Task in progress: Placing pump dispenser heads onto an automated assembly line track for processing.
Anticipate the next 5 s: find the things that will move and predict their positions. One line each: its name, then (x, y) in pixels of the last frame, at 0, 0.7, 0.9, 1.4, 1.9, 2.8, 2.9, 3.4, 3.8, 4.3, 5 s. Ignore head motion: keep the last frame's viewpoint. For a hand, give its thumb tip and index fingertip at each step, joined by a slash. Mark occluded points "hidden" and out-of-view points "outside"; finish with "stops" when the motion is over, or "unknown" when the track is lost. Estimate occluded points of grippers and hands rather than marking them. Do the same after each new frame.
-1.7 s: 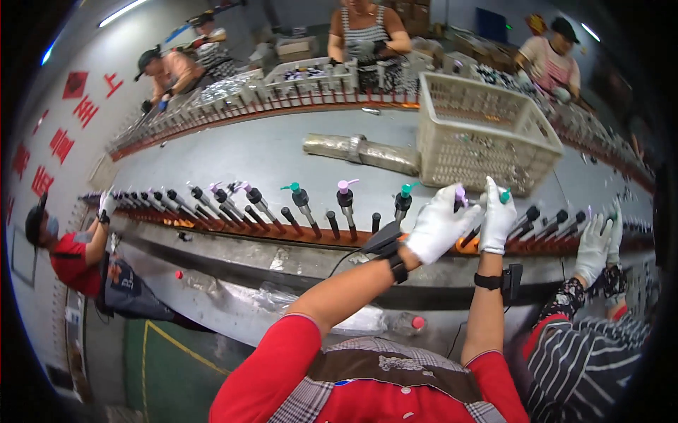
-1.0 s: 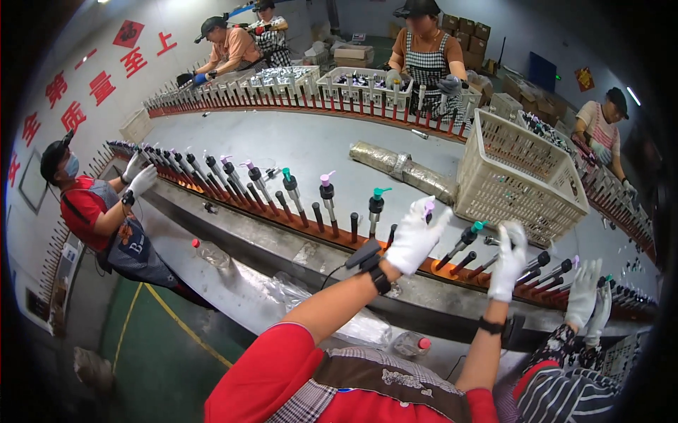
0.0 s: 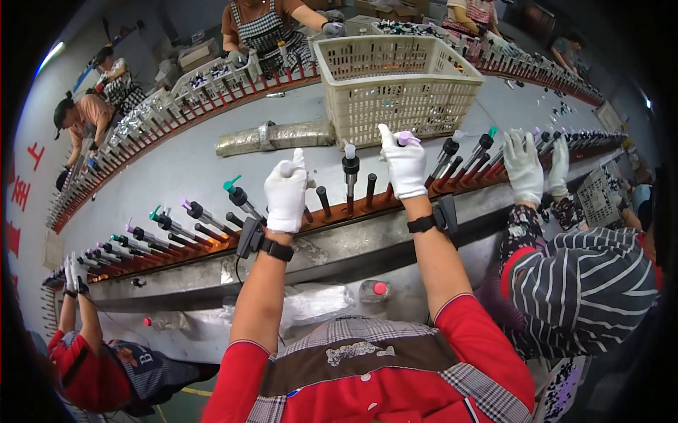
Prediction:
silver pump dispenser: (297, 176) (228, 199) (228, 199) (228, 199) hidden hidden hidden hidden hidden hidden hidden
clear pump dispenser: (351, 163) (283, 170) (252, 188) (201, 207) (201, 207) hidden hidden hidden hidden hidden hidden
purple pump dispenser: (405, 141) (339, 165) (339, 165) (246, 178) (131, 230) (131, 230) (131, 230) (131, 230) (131, 230) hidden hidden
clear pump dispenser: (451, 146) (379, 150) (361, 163) (159, 221) (159, 221) (159, 221) (159, 221) (159, 221) (159, 221) hidden hidden
purple pump dispenser: hidden (497, 147) (497, 147) (497, 147) (497, 147) (497, 147) (497, 147) (157, 223) (85, 251) stops
clear pump dispenser: hidden hidden hidden (357, 162) (357, 162) (357, 162) (357, 162) (357, 162) (357, 162) (198, 214) (144, 224)
purple pump dispenser: hidden hidden hidden (476, 142) (476, 142) (476, 142) (476, 142) (315, 173) (303, 169) stops
purple pump dispenser: hidden hidden hidden hidden hidden hidden hidden (398, 152) (398, 152) (351, 161) (272, 173)
purple pump dispenser: hidden hidden hidden hidden hidden hidden hidden hidden (352, 160) (352, 160) (351, 137)
left hand: (300, 151)/(304, 173) (290, 156)/(293, 174) (263, 174)/(258, 188) (261, 160)/(257, 165) (208, 215)/(208, 228) (265, 210)/(258, 213) (272, 211)/(266, 213) (242, 178)/(242, 196) (264, 180)/(245, 171) (210, 203)/(213, 213) (282, 161)/(280, 172)
right hand: (381, 131)/(383, 146) (373, 131)/(374, 146) (352, 156)/(359, 159) (399, 137)/(407, 128) (381, 192)/(385, 184) (389, 176)/(393, 167) (406, 181)/(415, 169) (342, 165)/(347, 164) (412, 143)/(434, 129) (377, 168)/(380, 165) (341, 156)/(386, 124)

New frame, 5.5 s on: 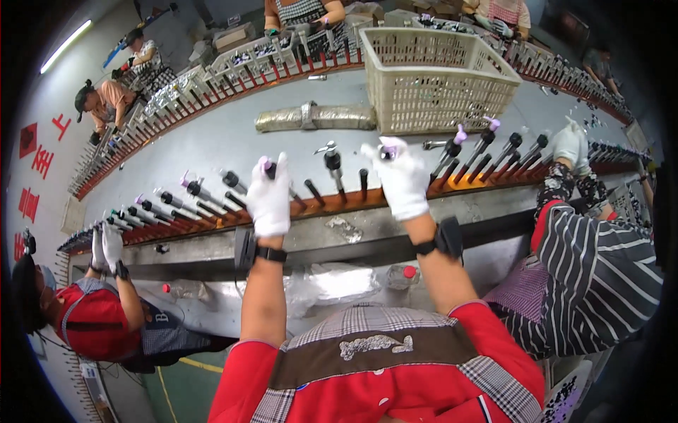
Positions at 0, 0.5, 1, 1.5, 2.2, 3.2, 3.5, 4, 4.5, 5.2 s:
purple pump dispenser: (270, 169) (221, 186) (221, 186) (221, 186) hidden hidden hidden hidden hidden hidden
silver pump dispenser: (332, 159) (270, 151) (238, 179) (238, 179) hidden hidden hidden hidden hidden hidden
purple pump dispenser: (388, 152) (310, 159) (310, 159) (310, 159) (310, 159) hidden hidden hidden hidden hidden
purple pump dispenser: (453, 146) (390, 124) (126, 218) (126, 218) (126, 218) (126, 218) (126, 218) hidden hidden hidden
purple pump dispenser: (488, 134) (488, 134) (488, 134) (346, 144) (131, 212) (131, 212) (131, 212) hidden hidden hidden
clear pump dispenser: (516, 140) (516, 140) (516, 140) (378, 137) (130, 218) (130, 218) (130, 218) (130, 218) hidden hidden
clear pump dispenser: (541, 141) (541, 141) (541, 141) (541, 141) (357, 146) (142, 214) (142, 214) (142, 214) (142, 214) hidden
purple pump dispenser: hidden hidden (457, 143) (457, 143) (410, 131) (304, 165) stops
green pump dispenser: hidden hidden hidden (522, 144) (522, 144) (346, 149) (311, 154) (246, 172) stops
clear pump dispenser: hidden hidden hidden hidden (499, 144) (402, 139) (371, 144) (302, 161) stops
purple pump dispenser: hidden hidden hidden hidden (374, 157) (374, 157) (374, 157) (374, 157) (298, 146) (248, 175)
clear pump dispenser: hidden hidden hidden hidden hidden (467, 148) (467, 148) (467, 148) (362, 140) (307, 164)
purple pump dispenser: hidden hidden hidden hidden hidden (518, 145) (518, 145) (518, 145) (518, 145) (361, 145)
green pump dispenser: hidden hidden hidden hidden hidden hidden hidden (468, 146) (468, 146) (411, 136)
left hand: (280, 162)/(273, 171) (281, 135)/(288, 148) (300, 206)/(301, 214) (368, 133)/(365, 149) (380, 140)/(374, 149) (365, 145)/(357, 146) (322, 138)/(320, 155) (325, 185)/(312, 175) (317, 129)/(325, 145) (381, 139)/(373, 140)
right hand: (374, 148)/(385, 155) (371, 124)/(375, 133) (444, 172)/(459, 163) (381, 124)/(384, 140) (399, 123)/(402, 138) (383, 129)/(385, 138) (359, 133)/(362, 146) (427, 173)/(451, 161) (352, 127)/(360, 141) (396, 134)/(399, 136)

